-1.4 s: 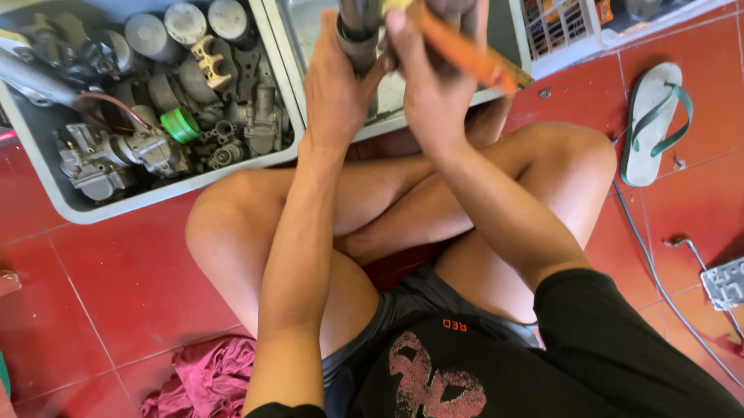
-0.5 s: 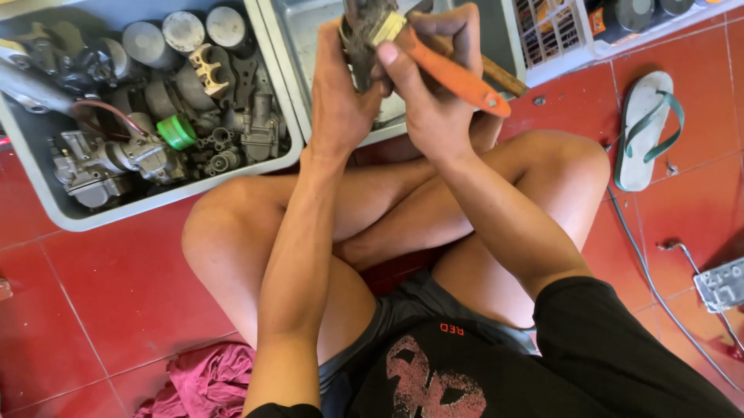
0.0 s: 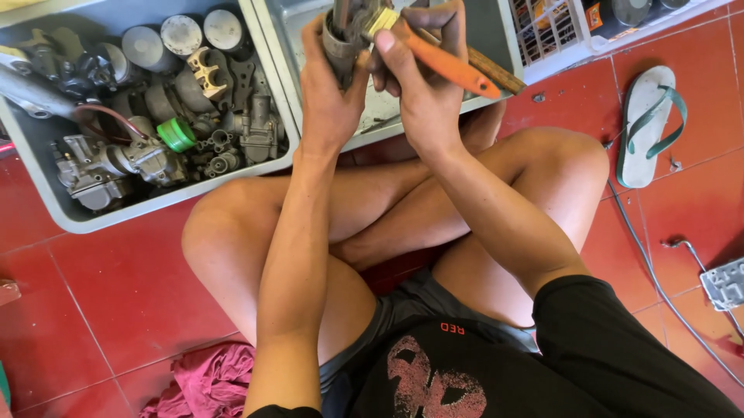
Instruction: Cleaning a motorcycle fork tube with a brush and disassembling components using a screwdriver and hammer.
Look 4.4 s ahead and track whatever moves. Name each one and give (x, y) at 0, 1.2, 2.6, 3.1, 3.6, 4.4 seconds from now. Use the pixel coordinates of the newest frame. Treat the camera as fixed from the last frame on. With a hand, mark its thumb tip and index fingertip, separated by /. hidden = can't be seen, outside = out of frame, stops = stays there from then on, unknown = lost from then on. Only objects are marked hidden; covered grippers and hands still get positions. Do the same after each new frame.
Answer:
motorcycle fork tube: (343, 42) (368, 46) (350, 45) (329, 59) (308, 52) (317, 53)
orange-handled brush: (428, 53) (434, 49) (396, 77) (446, 8) (365, 91) (365, 91)
left hand: (365, 59)/(331, 20) (388, 90)/(374, 70) (370, 70)/(344, 33) (361, 55)/(334, 44) (343, 40)/(322, 41) (352, 43)/(327, 33)
right hand: (388, 35)/(415, 19) (383, 50)/(414, 28) (370, 63)/(395, 37) (419, 22)/(432, 17) (424, 61)/(418, 56) (365, 46)/(367, 45)

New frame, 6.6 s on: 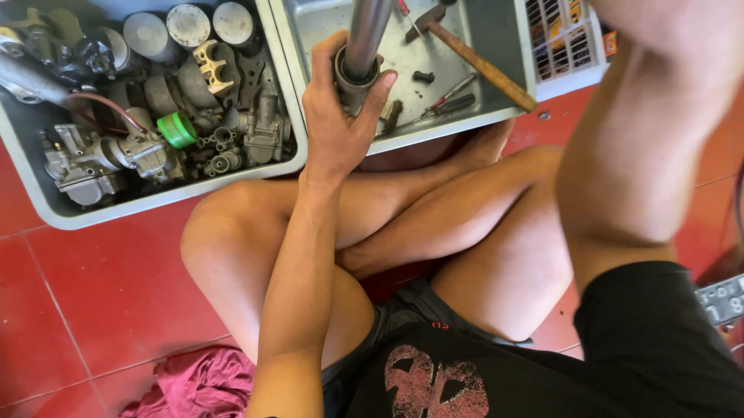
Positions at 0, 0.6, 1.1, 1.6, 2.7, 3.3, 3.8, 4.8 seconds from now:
motorcycle fork tube: (357, 67) (347, 73) (344, 75) (341, 64) (347, 64) (347, 64) (348, 64) (348, 70)
left hand: (393, 76)/(354, 35) (386, 80)/(346, 44) (381, 85)/(343, 48) (361, 70)/(336, 24) (386, 77)/(329, 26) (380, 72)/(332, 34) stops

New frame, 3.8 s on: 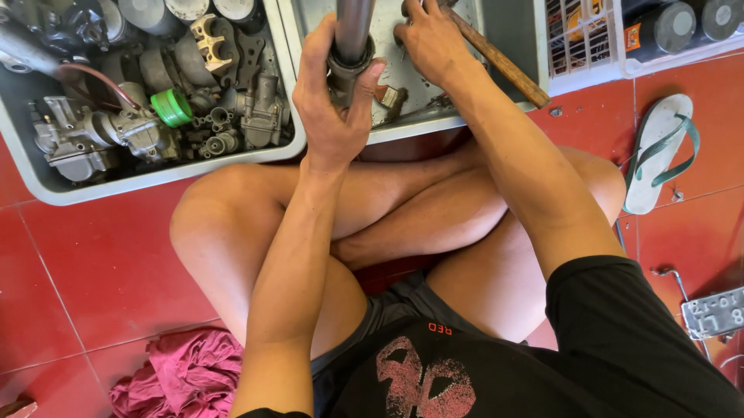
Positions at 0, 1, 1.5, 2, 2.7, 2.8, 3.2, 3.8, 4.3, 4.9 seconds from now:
motorcycle fork tube: (350, 53) (349, 60) (345, 50) (352, 58) (345, 81) (341, 80) (341, 75) (350, 52) (342, 54) (342, 55)
left hand: (382, 62)/(338, 19) (381, 64)/(338, 17) (371, 58)/(337, 15) (383, 64)/(349, 18) (369, 102)/(346, 62) (366, 104)/(345, 62) (365, 91)/(345, 45) (354, 67)/(347, 16) (342, 71)/(340, 17) (338, 80)/(344, 18)
right hand: (411, 38)/(405, 35) (377, 67)/(369, 6) (366, 69)/(361, 2) (368, 64)/(358, 39) (360, 95)/(352, 50) (360, 96)/(356, 55) (368, 81)/(355, 51) (378, 55)/(358, 34) (365, 67)/(358, 48) (365, 74)/(369, 59)

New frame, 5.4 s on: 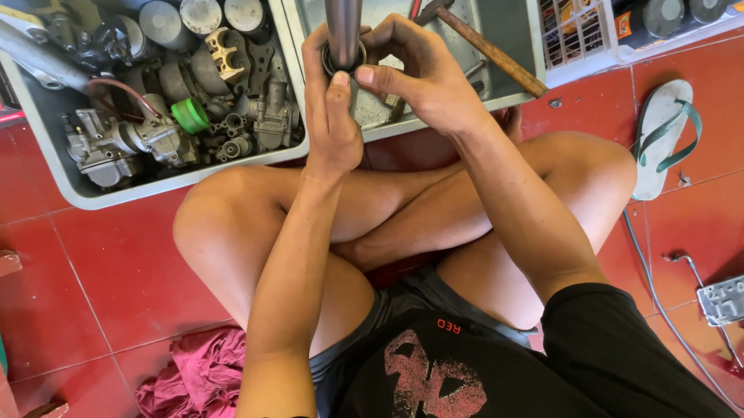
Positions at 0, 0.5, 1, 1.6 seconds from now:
motorcycle fork tube: (343, 58) (354, 57) (314, 55) (318, 61)
left hand: (344, 78)/(344, 22) (349, 73)/(349, 24) (310, 72)/(316, 18) (336, 75)/(323, 25)
right hand: (361, 79)/(365, 59) (374, 67)/(377, 49) (426, 51)/(427, 37) (429, 72)/(430, 48)

